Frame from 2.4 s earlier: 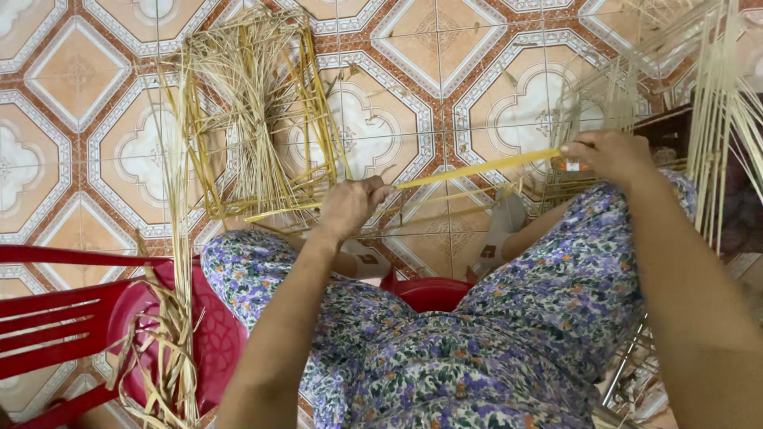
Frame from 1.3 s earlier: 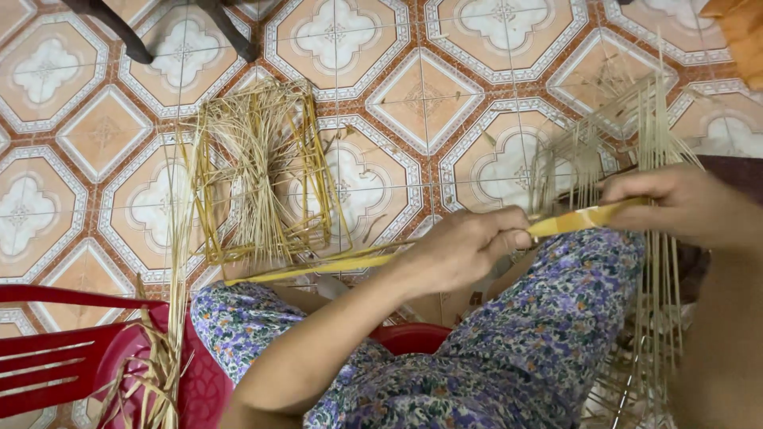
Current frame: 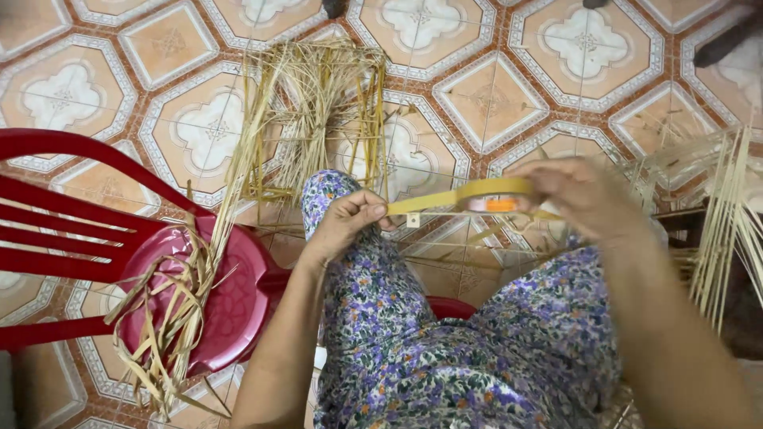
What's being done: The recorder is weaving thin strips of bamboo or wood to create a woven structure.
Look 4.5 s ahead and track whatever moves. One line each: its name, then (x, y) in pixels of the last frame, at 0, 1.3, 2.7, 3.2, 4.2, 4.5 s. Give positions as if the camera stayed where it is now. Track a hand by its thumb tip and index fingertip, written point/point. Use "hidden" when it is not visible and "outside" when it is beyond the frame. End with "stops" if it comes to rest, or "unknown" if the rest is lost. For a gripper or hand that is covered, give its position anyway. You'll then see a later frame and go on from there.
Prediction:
yellow tape roll: (501, 195) (616, 219) (581, 179) (574, 178) (583, 185) (583, 184)
yellow-taped wire frame: (459, 232) (496, 243) (488, 228) stops
dark metal scissors: hidden hidden hidden (714, 290) (708, 368) (617, 298)
left hand: (382, 208)/(386, 214) (528, 228)/(517, 227) (548, 209)/(562, 196) (542, 210)/(554, 195) (549, 215)/(563, 200) (547, 214)/(568, 198)
right hand: (530, 180)/(510, 188) (609, 231)/(609, 226) (749, 248)/(743, 243) (692, 297)/(710, 304) (691, 394)/(715, 342) (608, 337)/(618, 286)

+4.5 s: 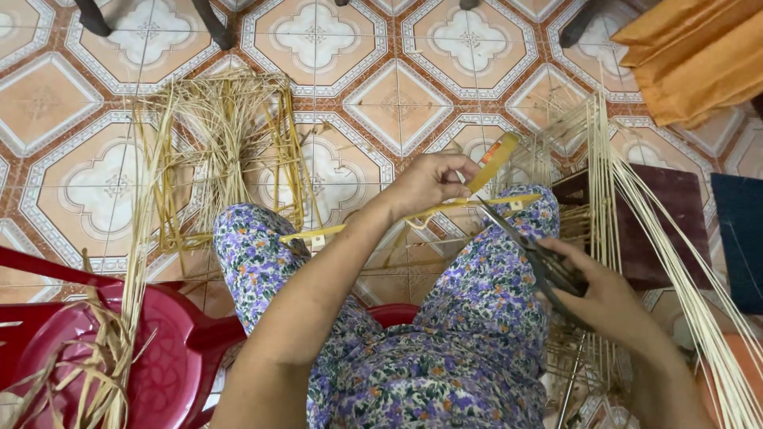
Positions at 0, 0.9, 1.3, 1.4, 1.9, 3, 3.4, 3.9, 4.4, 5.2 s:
yellow tape roll: (492, 162) (493, 140) (477, 146) (474, 149) (468, 149) (501, 163) (489, 161) (379, 92) (206, 320) (197, 349)
yellow-taped wire frame: (414, 218) (414, 218) (414, 218) (414, 218) (414, 218) (414, 218) (414, 218) (445, 217) (434, 214) (468, 160)
dark metal scissors: (542, 259) (553, 241) (634, 312) (633, 304) (631, 242) hidden hidden hidden hidden hidden
left hand: (469, 195)/(483, 177) (473, 181)/(482, 161) (467, 179)/(478, 157) (466, 179)/(477, 159) (458, 178)/(469, 154) (461, 163)/(467, 141) (475, 154)/(463, 172) (317, 150)/(343, 137) (155, 355)/(174, 361) (170, 367)/(164, 369)
right hand: (541, 296)/(542, 248) (561, 261)/(551, 227) (636, 302)/(634, 297) (634, 298)/(633, 293) (626, 257)/(636, 250) (518, 149)/(509, 146) (506, 155)/(522, 124) (460, 203)/(466, 210) (457, 199)/(454, 198) (605, 152)/(596, 147)

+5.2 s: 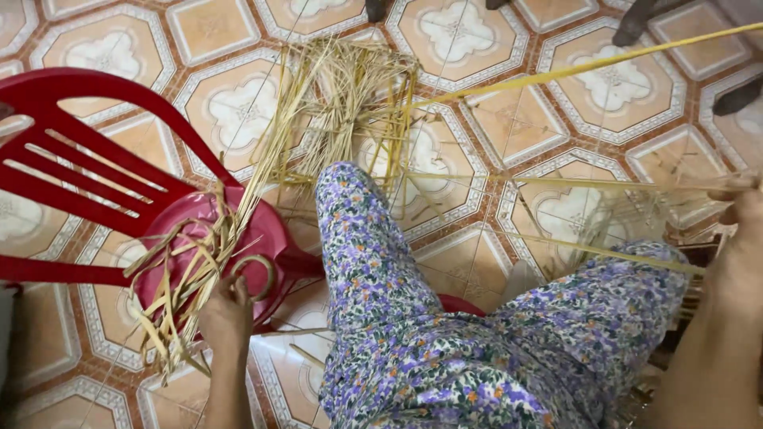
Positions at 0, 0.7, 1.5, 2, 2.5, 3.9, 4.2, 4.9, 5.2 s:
yellow-taped wire frame: (572, 179) (537, 139) (517, 234) (510, 241) (510, 244) (467, 240) (470, 243) (455, 244) (477, 258)
left hand: (243, 278)/(235, 278) (290, 72)/(267, 44) (508, 237)/(492, 224) (506, 245)/(481, 234) (493, 240)/(490, 230) (468, 231)/(459, 223) (475, 229)/(465, 220) (450, 258)/(427, 263) (472, 268)/(456, 261)
right hand: (734, 209)/(723, 202) outside/(748, 209) (632, 275)/(625, 256) (569, 259)/(572, 250) (633, 264)/(625, 256) (457, 236)/(449, 238) (457, 237)/(450, 239) (517, 283)/(497, 236) (544, 286)/(535, 268)

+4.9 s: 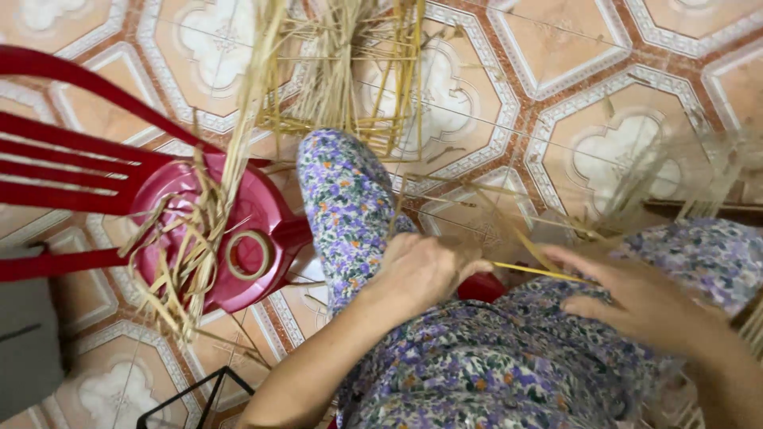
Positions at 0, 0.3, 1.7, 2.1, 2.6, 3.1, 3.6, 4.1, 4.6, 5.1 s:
yellow-taped wire frame: (495, 250) (517, 264) (579, 264) (578, 260) (578, 257) (574, 287) (574, 287) (574, 287) (559, 299) (528, 280)
flat dried fiber strip: hidden hidden hidden (227, 204) (216, 205) (281, 242) (565, 297) (586, 291) (526, 296) (529, 275)
left hand: (488, 271)/(461, 269) (510, 285)/(494, 270) (227, 178)/(224, 169) (243, 217)/(226, 221) (223, 212)/(229, 218) (271, 192)/(304, 198) (479, 316)/(488, 323) (443, 272)/(453, 277) (494, 318)/(504, 309) (218, 266)/(187, 272)
right hand: (558, 303)/(544, 245) (588, 304)/(581, 281) (629, 295)/(621, 274) (625, 289)/(615, 272) (623, 285)/(613, 266) (664, 277)/(641, 267) (697, 257)/(678, 248) outside/(728, 291) (539, 344)/(534, 303) (552, 306)/(547, 284)

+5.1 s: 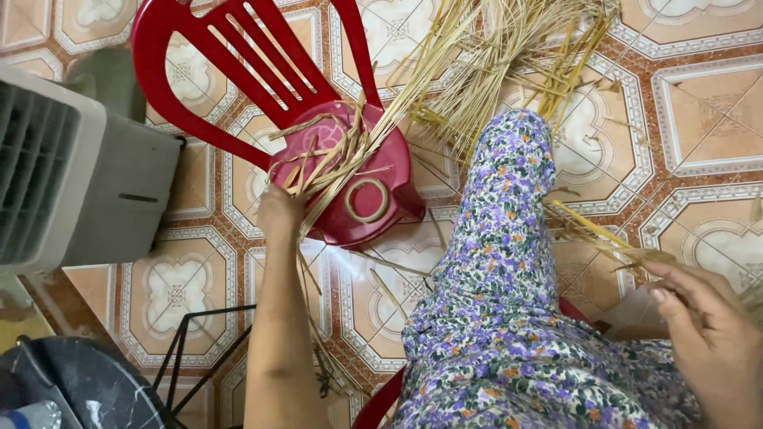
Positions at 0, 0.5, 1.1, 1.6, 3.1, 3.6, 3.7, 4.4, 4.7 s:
yellow-taped wire frame: (638, 259) (671, 268) (719, 302) (738, 297) (738, 297) (738, 297) (738, 297) (713, 289) (729, 292)
flat dried fiber strip: (639, 255) (648, 251) (667, 258) (667, 258) hidden hidden hidden hidden hidden
long flat dried fiber strip: (291, 179) (282, 121) (742, 151) (751, 323) (660, 304) (601, 279) (596, 279) (565, 222) (550, 223)
left hand: (306, 197)/(280, 195) (308, 166)/(315, 166) (711, 213)/(722, 214) (583, 252)/(556, 240) (578, 234)/(594, 232) (553, 219)/(566, 216) (524, 194)/(532, 180) (520, 188)/(526, 190) (520, 208)/(534, 198)
right hand: (657, 291)/(656, 269) (688, 288)/(679, 271) (565, 296)/(571, 264) outside (721, 349)/(705, 338) (608, 300)/(603, 289) (609, 301)/(608, 299) (572, 242)/(573, 236) (548, 255)/(553, 241)

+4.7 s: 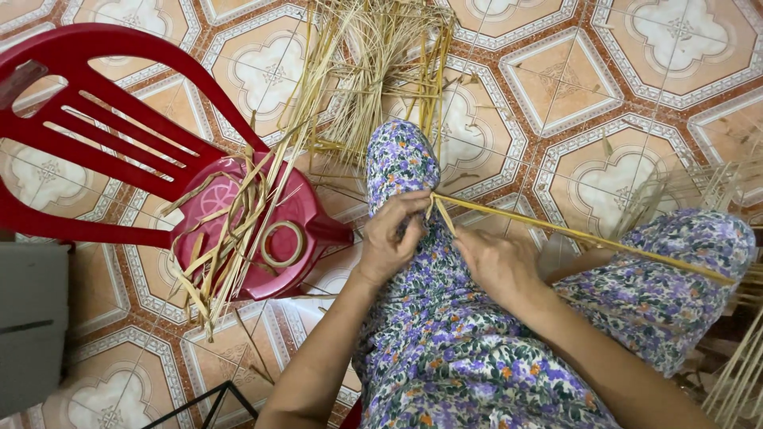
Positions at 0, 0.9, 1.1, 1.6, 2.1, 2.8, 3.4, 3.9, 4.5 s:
yellow-taped wire frame: (578, 235) (578, 238) (553, 229) (588, 236) (583, 230) (592, 227) (563, 223) (574, 233) (578, 229)
long flat dried fiber strip: (446, 217) (517, 190) (441, 199) (447, 218) (502, 127) (462, 178) (452, 189) (436, 200) (440, 194)
left hand: (416, 212)/(423, 200) (434, 209)/(436, 191) (435, 201)/(437, 186) (435, 208)/(446, 192) (437, 196)/(438, 195) (442, 195)/(439, 202) (419, 197)/(421, 208) (408, 198)/(410, 204) (419, 193)/(412, 209)
right hand: (456, 245)/(456, 231) (510, 116)/(461, 137) (534, 160)/(487, 175) (455, 239)/(447, 252) (609, 82)/(529, 86) (488, 210)/(483, 195) (693, 176)/(685, 163) outside outside

